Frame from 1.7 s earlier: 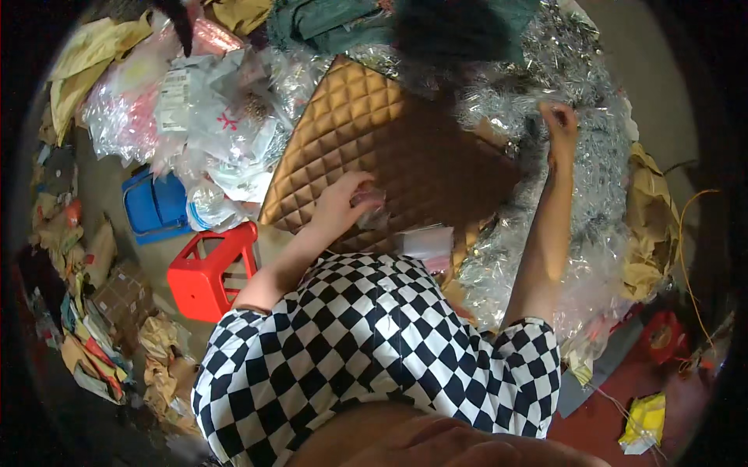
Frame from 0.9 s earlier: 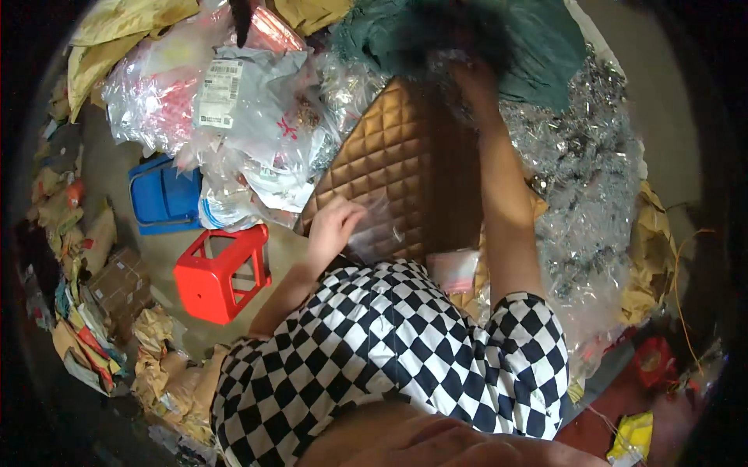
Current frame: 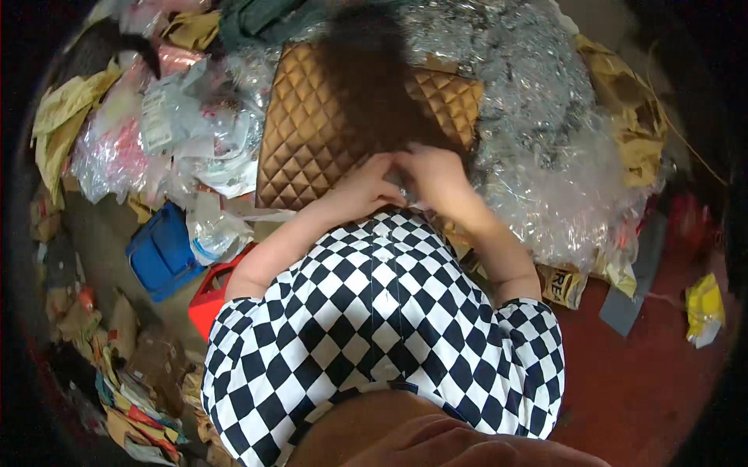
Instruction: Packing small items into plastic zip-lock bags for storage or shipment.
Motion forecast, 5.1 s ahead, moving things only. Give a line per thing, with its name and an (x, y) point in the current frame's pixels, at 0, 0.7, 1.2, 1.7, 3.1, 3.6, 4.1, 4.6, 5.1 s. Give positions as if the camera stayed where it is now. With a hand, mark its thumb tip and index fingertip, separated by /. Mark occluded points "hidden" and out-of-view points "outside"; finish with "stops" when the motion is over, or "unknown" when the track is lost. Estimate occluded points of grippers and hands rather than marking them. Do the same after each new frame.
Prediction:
clear zip bag: (403, 187) (446, 158) hidden hidden hidden hidden hidden hidden hidden
clear zip bag: hidden hidden hidden (402, 154) (280, 122) (316, 128) (394, 170) (407, 166) (418, 178)
bunch of small hardware packets: (404, 184) (443, 163) hidden hidden hidden hidden hidden hidden hidden
bunch of small hardware packets: hidden hidden hidden (557, 75) hidden (362, 81) (407, 164) (424, 142) (416, 168)
left hand: (394, 205)/(403, 200) (433, 134)/(445, 116) (388, 187)/(390, 183) (383, 160)/(388, 156) (281, 165)/(273, 137) (305, 148)/(312, 134) (368, 181)/(372, 177) (386, 192)/(398, 186) (401, 196)/(414, 191)
right hand: (410, 179)/(402, 157) (478, 164)/(476, 158) (566, 123)/(577, 112) (552, 67)/(553, 64) (290, 31)/(291, 23) (365, 93)/(365, 87) (410, 175)/(409, 165) (413, 146)/(416, 128) (430, 180)/(427, 161)

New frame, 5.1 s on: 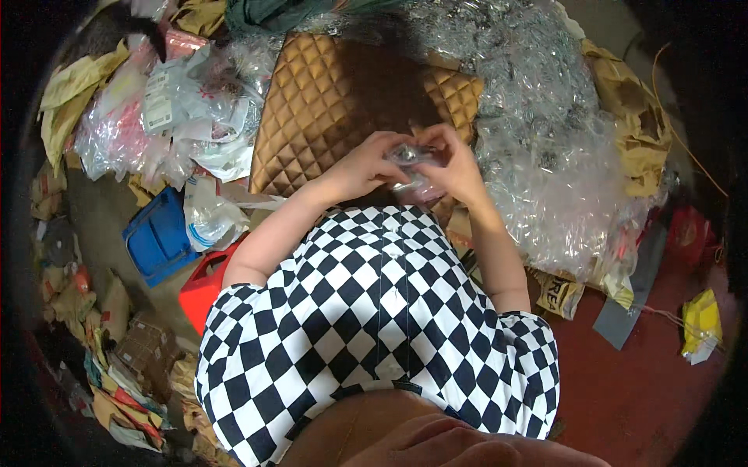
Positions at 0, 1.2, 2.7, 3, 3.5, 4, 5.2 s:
clear zip bag: hidden hidden (328, 155) (311, 120) (300, 126) (310, 125) (384, 161)
bunch of small hardware packets: hidden hidden (418, 43) (405, 45) (417, 82) (426, 116) (387, 154)
left hand: (392, 183)/(405, 179) (390, 188)/(389, 186) (326, 148)/(309, 151) (310, 117)/(305, 111) (291, 145)/(286, 125) (298, 134)/(300, 128) (355, 181)/(371, 174)
right hand: (421, 168)/(419, 148) (574, 113)/(591, 102) (415, 26)/(418, 20) (393, 30)/(392, 18) (300, 17)/(304, 9) (412, 105)/(422, 95) (377, 138)/(378, 126)

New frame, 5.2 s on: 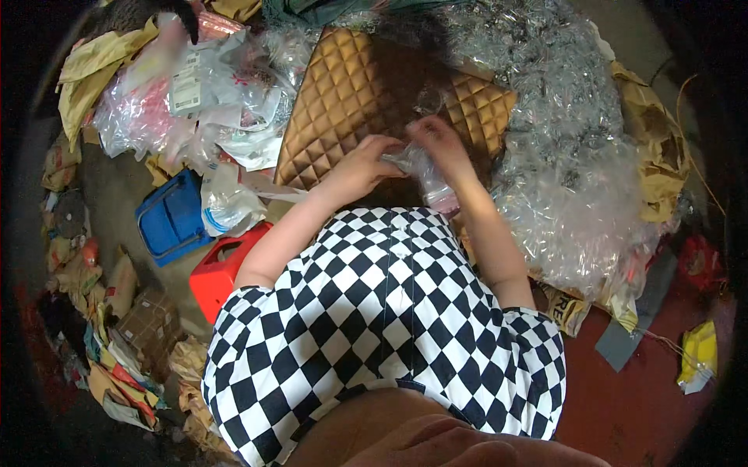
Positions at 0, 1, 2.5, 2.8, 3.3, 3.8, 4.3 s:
clear zip bag: (415, 163) (488, 153) hidden hidden hidden hidden hidden
clear zip bag: hidden hidden (397, 142) (377, 112) (373, 117) (395, 125) (425, 173)
bunch of small hardware packets: (418, 158) (501, 143) hidden hidden hidden hidden hidden
bunch of small hardware packets: hidden hidden hidden (507, 33) (438, 104) (438, 145) (426, 174)
left hand: (385, 180)/(401, 175) (435, 147)/(452, 132) (390, 137)/(383, 131) (369, 111)/(364, 101) (355, 143)/(365, 122) (396, 166)/(406, 163) (417, 192)/(435, 193)
right hand: (410, 141)/(411, 129) (536, 148)/(530, 140) (469, 25)/(468, 14) (511, 33)/(505, 30) (436, 111)/(436, 96) (438, 159)/(435, 139) (446, 185)/(444, 171)

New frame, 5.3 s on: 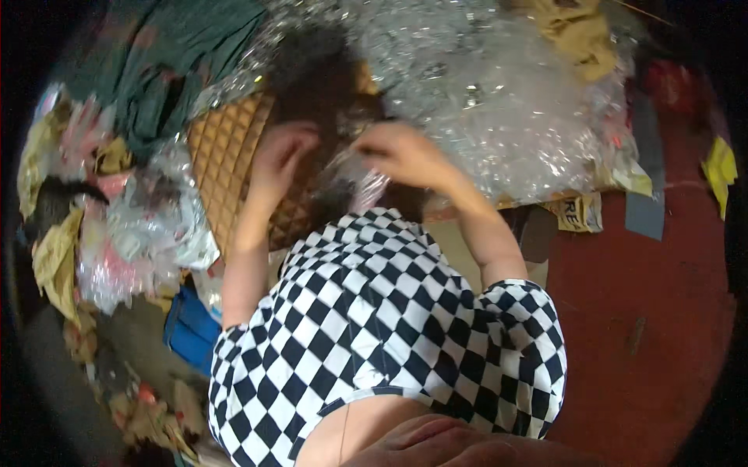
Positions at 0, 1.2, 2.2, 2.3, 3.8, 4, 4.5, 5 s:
clear zip bag: (342, 169) (360, 144) hidden hidden hidden hidden hidden hidden
bunch of small hardware packets: (346, 169) (363, 143) hidden hidden hidden hidden hidden hidden
bunch of small hardware packets: hidden hidden hidden hidden hidden (302, 68) (315, 112) (317, 131)
green woven sack: (164, 64) (164, 64) (164, 64) (164, 64) (164, 64) (164, 64) (159, 82) (185, 68)
left hand: (299, 154)/(307, 143) (346, 187)/(368, 176) (346, 191)/(355, 181) (344, 191)/(352, 180) (277, 206)/(277, 202) (272, 216)/(267, 204) (191, 90)/(187, 81) (172, 77)/(172, 73)
right hand: (373, 160)/(364, 142) (370, 180)/(370, 175) (583, 119)/(581, 118) (560, 125)/(560, 126) (302, 41)/(307, 24) (299, 49)/(299, 32) (312, 113)/(310, 103) (313, 141)/(316, 122)

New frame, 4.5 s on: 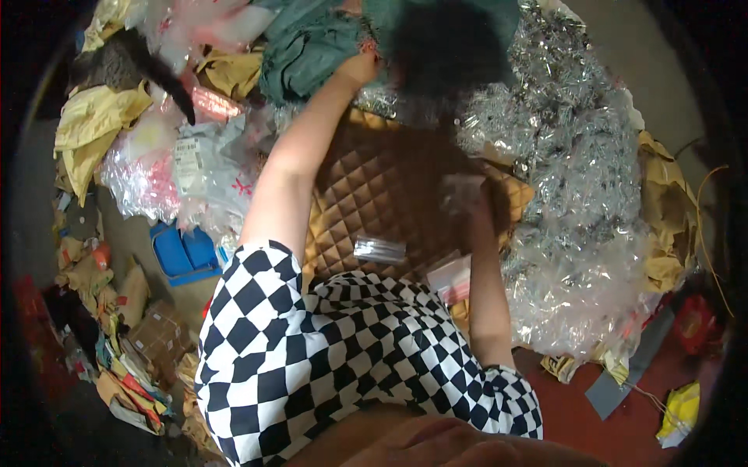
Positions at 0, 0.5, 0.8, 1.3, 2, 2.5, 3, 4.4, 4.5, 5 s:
clear zip bag: (380, 249) (380, 249) (380, 249) (380, 249) (380, 249) (380, 249) (384, 248) (396, 241) (394, 253) (426, 247)
bunch of small hardware packets: (463, 194) (447, 201) (447, 204) (447, 200) (455, 227) (446, 244) (454, 261) (487, 280) (487, 282) (458, 274)
green woven sack: (362, 44) (389, 31) (396, 38) (395, 40) (314, 123) stops
small clear parts packet: hidden hidden hidden hidden (360, 133) (382, 166) stops
small clear parts packet: hidden hidden hidden hidden (366, 157) (390, 205) (398, 203) stops
left hand: (365, 59)/(366, 45) (349, 22)/(351, 16) (358, 24)/(360, 19) (364, 42)/(365, 40) (364, 160)/(366, 145) (382, 191)/(389, 186) (382, 242)/(380, 224) (391, 273)/(393, 264) (383, 268)/(393, 261) (398, 287)/(418, 282)
right hand: (462, 196)/(463, 179) (440, 210)/(450, 190) (442, 214)/(451, 198) (443, 209)/(452, 189) (450, 235)/(458, 210) (439, 261)/(452, 223) (451, 275)/(453, 253) (479, 287)/(488, 271) (478, 288)/(488, 271) (450, 286)/(458, 262)

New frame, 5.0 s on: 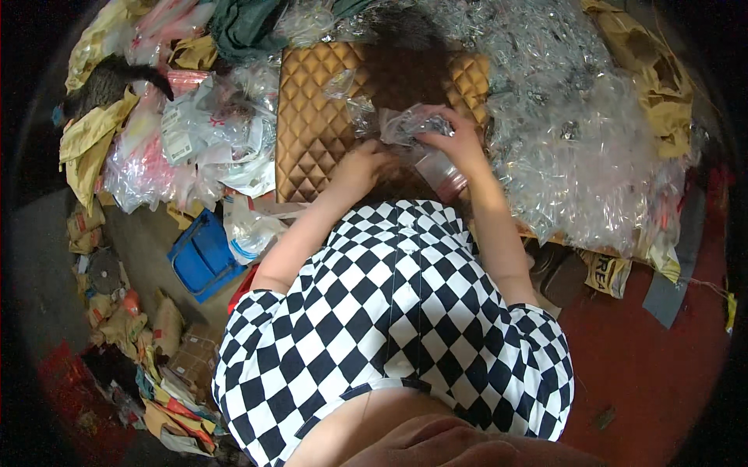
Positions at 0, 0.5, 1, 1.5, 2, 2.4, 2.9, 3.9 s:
stack of red-striped zip bags: (442, 174) (442, 174) (446, 169) (449, 164) (414, 154) (412, 165) (407, 155) (407, 155)
clear zip bag: (397, 131) (410, 162) (473, 146) hidden hidden hidden hidden hidden
clear zip bag: hidden hidden hidden hidden hidden hidden (369, 161) (340, 77)
bunch of small hardware packets: (425, 125) (422, 162) (491, 148) hidden hidden hidden hidden hidden
left hand: (379, 172)/(397, 159) (408, 180)/(422, 177) (473, 151)/(491, 147) (431, 162)/(424, 142) (406, 181)/(401, 157) (391, 186)/(390, 183) (354, 171)/(355, 168) (333, 116)/(336, 91)
right hand: (422, 138)/(421, 114) (425, 171)/(420, 161) (493, 179)/(487, 166) (649, 188)/(649, 183) (540, 85)/(544, 69) (519, 62)/(515, 52) (365, 124)/(366, 101) (398, 30)/(405, 18)

